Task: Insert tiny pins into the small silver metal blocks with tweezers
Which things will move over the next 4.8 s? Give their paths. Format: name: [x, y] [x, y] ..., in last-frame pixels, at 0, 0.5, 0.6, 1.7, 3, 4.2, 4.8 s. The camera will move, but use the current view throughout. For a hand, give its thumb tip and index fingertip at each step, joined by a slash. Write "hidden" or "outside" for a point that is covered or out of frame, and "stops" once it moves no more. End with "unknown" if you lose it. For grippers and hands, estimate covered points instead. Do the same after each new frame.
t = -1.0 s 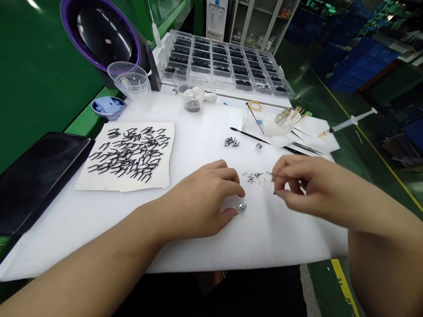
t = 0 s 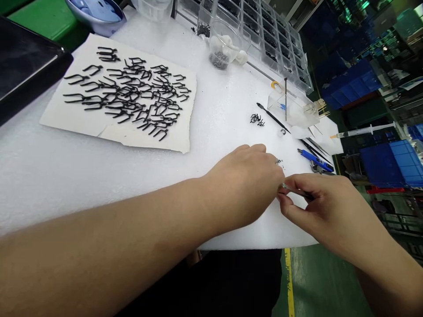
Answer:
long metal tweezers: [297, 191] [297, 192] [297, 192] [291, 192] [286, 186] [293, 194] [294, 197]
right hand: [283, 198]/[285, 206] [282, 198]/[291, 208] [282, 198]/[291, 208] [281, 194]/[275, 203] [275, 193]/[276, 203] [281, 198]/[276, 206] [281, 200]/[277, 207]

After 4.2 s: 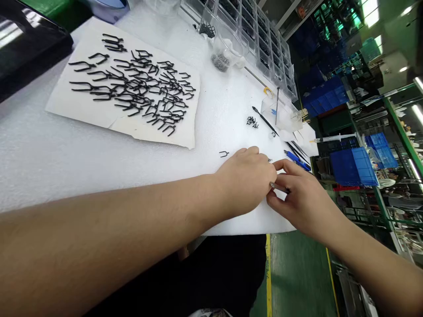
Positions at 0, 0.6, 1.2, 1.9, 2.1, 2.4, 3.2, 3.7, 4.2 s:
long metal tweezers: [281, 188] [282, 190] [279, 192] [278, 193] [278, 193] [280, 193] [319, 131] [317, 140] [312, 143]
black U-shaped clip: hidden hidden hidden hidden hidden hidden [286, 119] [291, 127] [284, 130]
left hand: [259, 184]/[253, 192] [262, 184]/[254, 193] [258, 184]/[253, 191] [265, 187]/[255, 192] [266, 187]/[255, 193] [262, 186]/[257, 190] [286, 122]/[283, 130] [285, 135]/[284, 142] [277, 134]/[275, 141]
right hand: [271, 191]/[267, 198] [271, 192]/[268, 199] [272, 194]/[269, 201] [272, 194]/[268, 199] [272, 194]/[270, 199] [275, 196]/[272, 200] [290, 123]/[289, 121] [294, 130]/[293, 131] [291, 136]/[290, 133]

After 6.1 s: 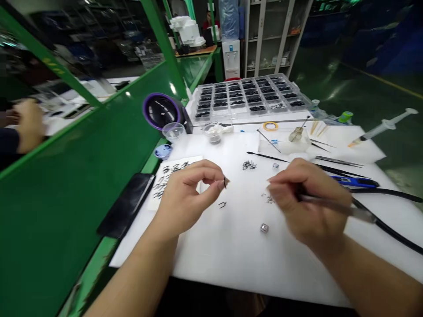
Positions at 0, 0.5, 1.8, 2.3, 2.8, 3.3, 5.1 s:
long metal tweezers: [324, 203] [294, 172] [297, 153] [345, 219] [337, 218] [336, 222] [336, 237]
small silver metal block: [264, 228] [264, 228] [264, 228] [263, 222] [261, 219] hidden hidden
black U-shaped clip: [225, 182] [162, 211] hidden hidden hidden hidden hidden
left hand: [220, 185]/[222, 190] [171, 204]/[166, 199] [238, 206]/[242, 201] [259, 221]/[259, 226] [259, 223]/[262, 222] [275, 210]/[276, 216] unknown
right hand: [264, 186]/[271, 189] [275, 169]/[286, 185] [272, 168]/[269, 169] [302, 207]/[300, 202] [301, 206]/[296, 202] [292, 217]/[290, 213] [291, 225]/[287, 222]

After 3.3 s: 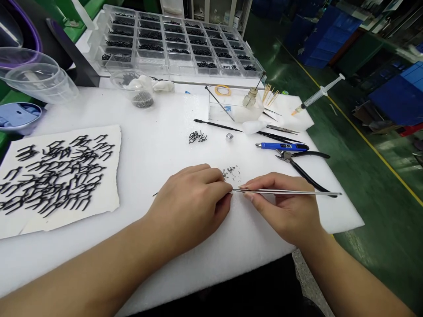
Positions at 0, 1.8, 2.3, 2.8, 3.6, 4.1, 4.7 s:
long metal tweezers: [288, 192] [286, 206] [286, 203] [285, 203] [293, 207] [294, 219] [289, 217]
small silver metal block: hidden hidden [214, 206] [214, 207] [219, 206] [225, 207] [224, 207]
right hand: [247, 195]/[245, 192] [246, 203]/[242, 202] [246, 201]/[242, 198] [246, 200]/[241, 199] [248, 208]/[246, 205] [248, 215]/[246, 211] [244, 214]/[242, 210]

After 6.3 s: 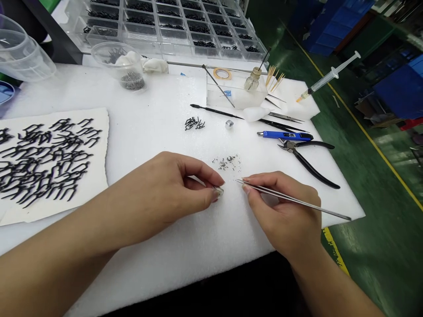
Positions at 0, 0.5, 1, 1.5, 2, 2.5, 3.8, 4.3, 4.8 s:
long metal tweezers: [291, 199] [291, 201] [298, 217] [295, 216] [296, 226] [296, 220] [289, 181] [287, 181] [314, 198]
left hand: [219, 193]/[218, 187] [221, 194]/[221, 190] [222, 195]/[224, 193] [225, 196]/[225, 193] [225, 196]/[224, 194] [225, 197]/[226, 193] [220, 190]/[222, 186] [222, 192]/[225, 186] [225, 194]/[220, 191]
right hand: [251, 188]/[247, 185] [251, 189]/[246, 185] [247, 205]/[245, 200] [245, 204]/[243, 200] [246, 205]/[242, 202] [244, 205]/[245, 199] [246, 180]/[245, 179] [245, 180]/[244, 178] [241, 197]/[240, 193]

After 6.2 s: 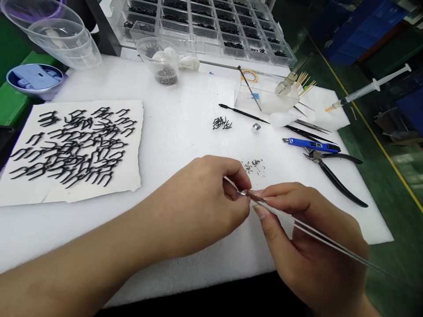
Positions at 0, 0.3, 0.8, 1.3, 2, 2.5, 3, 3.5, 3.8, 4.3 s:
long metal tweezers: [324, 240] [329, 253] [333, 182] [324, 181] [326, 182] [351, 212] [345, 214] [343, 216] [343, 216] [331, 234]
right hand: [265, 210]/[262, 205] [265, 220]/[264, 214] [280, 175]/[282, 172] [279, 175]/[278, 174] [278, 176]/[279, 174] [272, 203]/[275, 198] [265, 204]/[267, 201] [263, 205]/[265, 201] [262, 205]/[265, 200] [264, 211]/[262, 203]

